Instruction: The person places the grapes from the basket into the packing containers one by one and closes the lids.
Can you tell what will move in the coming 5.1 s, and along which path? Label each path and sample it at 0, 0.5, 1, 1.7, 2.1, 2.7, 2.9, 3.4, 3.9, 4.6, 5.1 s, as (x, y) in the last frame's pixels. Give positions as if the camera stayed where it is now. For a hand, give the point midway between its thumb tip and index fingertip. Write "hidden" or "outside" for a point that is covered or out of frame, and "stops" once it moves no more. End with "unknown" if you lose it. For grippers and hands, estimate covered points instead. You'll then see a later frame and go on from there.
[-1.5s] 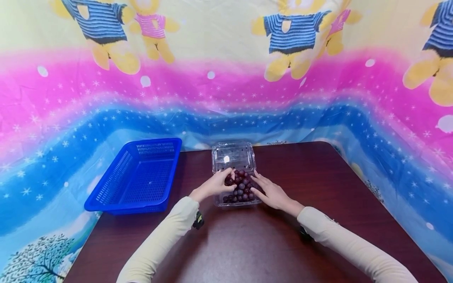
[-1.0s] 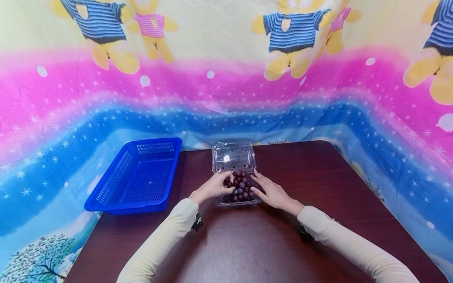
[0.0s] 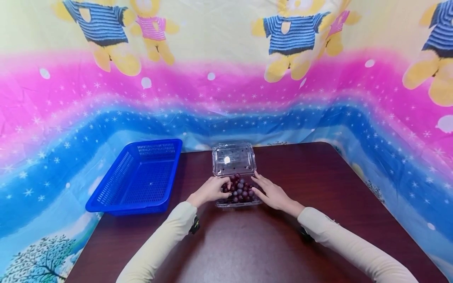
left hand: (232, 192) (231, 193) (231, 192) (231, 188) (230, 184) (226, 182) (225, 182) (225, 181) (223, 180) (222, 177) (221, 173)

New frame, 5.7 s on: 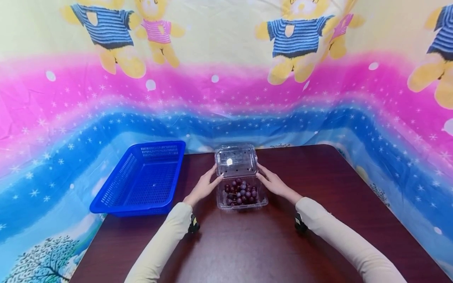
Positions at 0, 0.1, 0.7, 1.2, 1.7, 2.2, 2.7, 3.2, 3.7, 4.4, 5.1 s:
left hand: (221, 170) (221, 170) (220, 167) (219, 166) (219, 164) (220, 162) (220, 161) (219, 160) (218, 159) (216, 157) (216, 154)
right hand: (260, 169) (260, 169) (259, 167) (260, 165) (261, 163) (262, 161) (262, 159) (262, 157) (262, 155) (263, 154) (263, 151)

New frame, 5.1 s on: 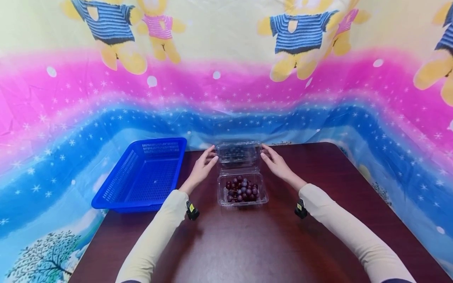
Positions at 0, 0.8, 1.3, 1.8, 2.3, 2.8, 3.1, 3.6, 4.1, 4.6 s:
left hand: (217, 152) (217, 151) (217, 149) (216, 151) (218, 152) (218, 154) (218, 155) (217, 161) stops
right hand: (264, 149) (266, 146) (266, 145) (266, 147) (266, 148) (265, 152) (267, 153) (267, 156) stops

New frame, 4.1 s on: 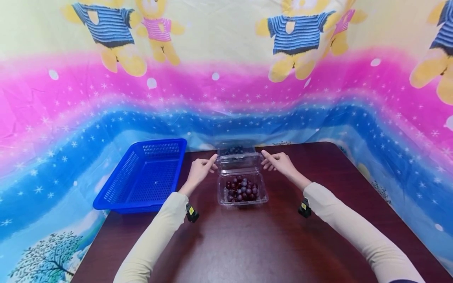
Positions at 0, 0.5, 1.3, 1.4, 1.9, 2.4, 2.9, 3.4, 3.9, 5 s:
left hand: (218, 162) (218, 163) (220, 166) (220, 166) (220, 168) (221, 170) (221, 173) (221, 175) (222, 178) (222, 182)
right hand: (266, 159) (265, 159) (267, 163) (267, 163) (267, 166) (268, 168) (268, 170) (268, 172) (268, 174) (269, 179)

